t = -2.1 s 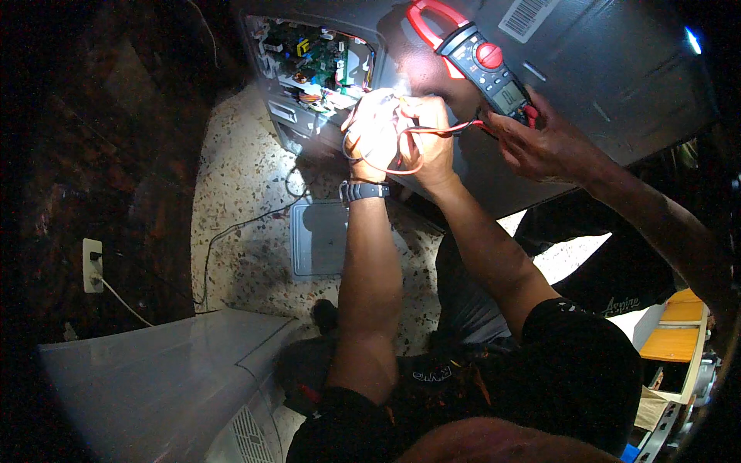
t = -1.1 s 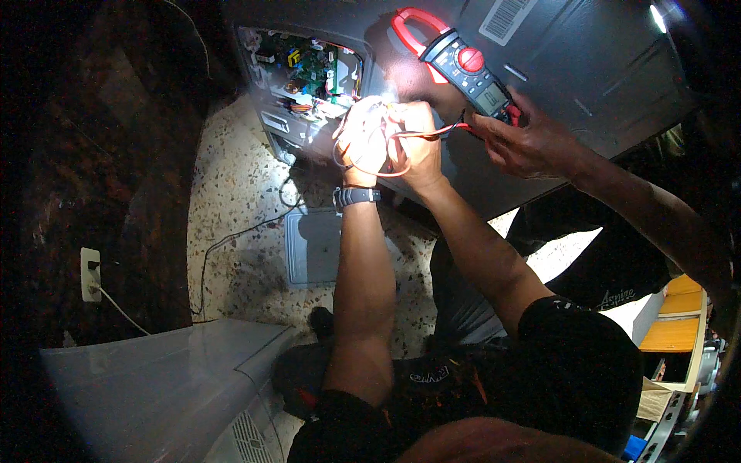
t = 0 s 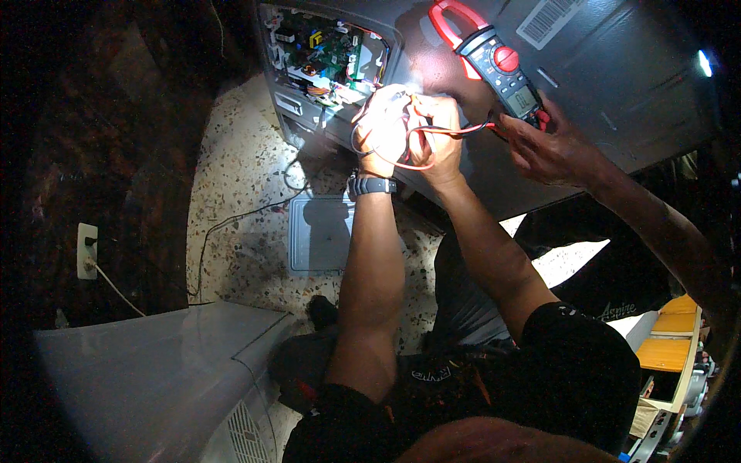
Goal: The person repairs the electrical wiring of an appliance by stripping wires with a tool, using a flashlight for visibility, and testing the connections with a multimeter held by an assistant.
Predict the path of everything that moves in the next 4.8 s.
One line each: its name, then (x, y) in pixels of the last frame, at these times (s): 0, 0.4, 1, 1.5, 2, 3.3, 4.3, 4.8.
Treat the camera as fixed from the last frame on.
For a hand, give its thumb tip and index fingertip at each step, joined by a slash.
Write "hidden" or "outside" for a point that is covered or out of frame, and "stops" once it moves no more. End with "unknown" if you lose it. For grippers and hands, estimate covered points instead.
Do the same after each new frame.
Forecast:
left hand: (404, 109)/(410, 95) (399, 108)/(400, 91) (398, 102)/(398, 90) (397, 102)/(397, 91) (406, 109)/(406, 92) (394, 114)/(402, 94) (391, 111)/(400, 95) (391, 111)/(392, 94)

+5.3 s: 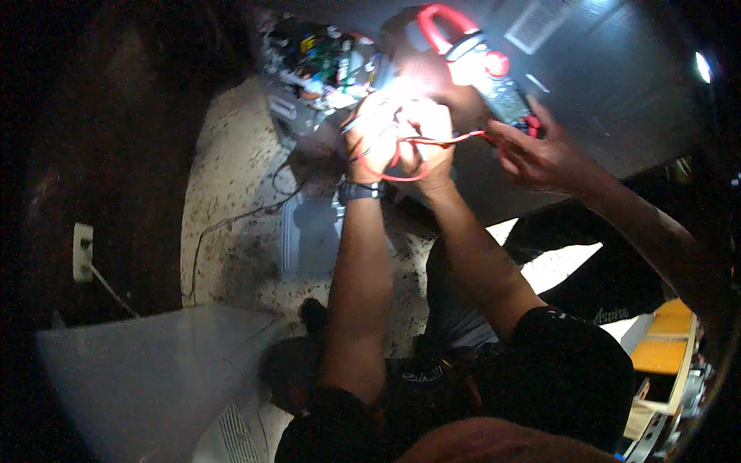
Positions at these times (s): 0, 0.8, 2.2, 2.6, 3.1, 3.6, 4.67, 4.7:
left hand: (398, 119)/(400, 98) (392, 111)/(395, 94) (386, 109)/(390, 96) (387, 112)/(389, 95) (389, 111)/(392, 95) (392, 113)/(397, 95) (397, 115)/(395, 97) (400, 116)/(397, 97)

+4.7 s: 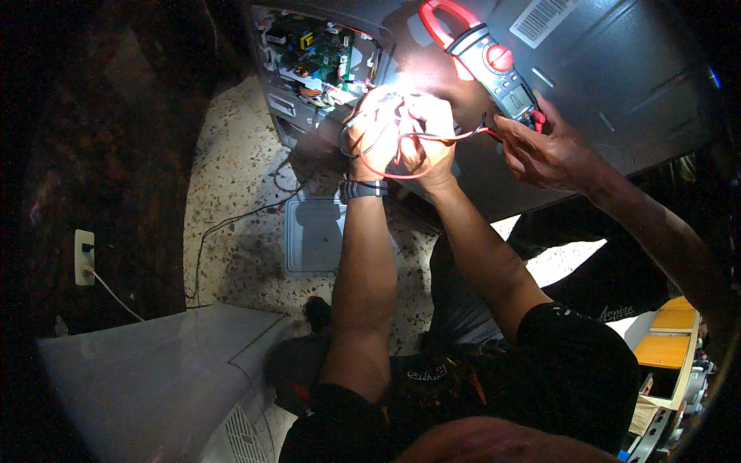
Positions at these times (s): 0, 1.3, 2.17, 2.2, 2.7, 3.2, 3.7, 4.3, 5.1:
left hand: (398, 112)/(395, 93) (382, 107)/(380, 94) (389, 109)/(390, 93) (390, 108)/(392, 93) (387, 117)/(397, 96) (389, 107)/(392, 93) (394, 113)/(392, 95) (386, 105)/(385, 91) (389, 104)/(388, 90)

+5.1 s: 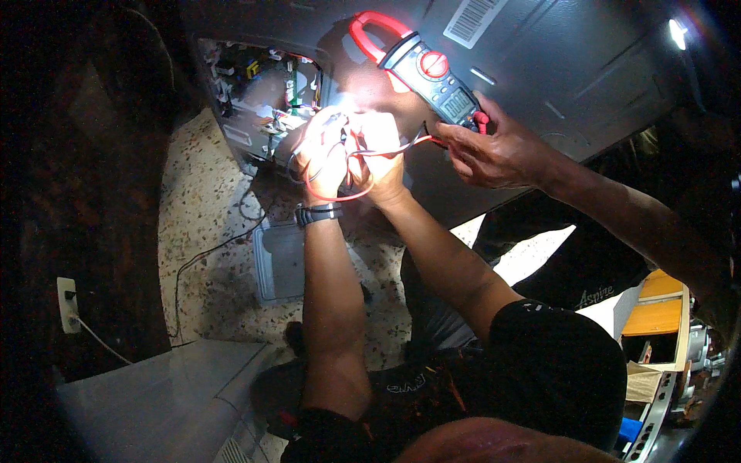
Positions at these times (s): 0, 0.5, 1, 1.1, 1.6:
red multimeter test probe: (357, 142) (360, 145) (363, 144) (365, 144) (372, 142)

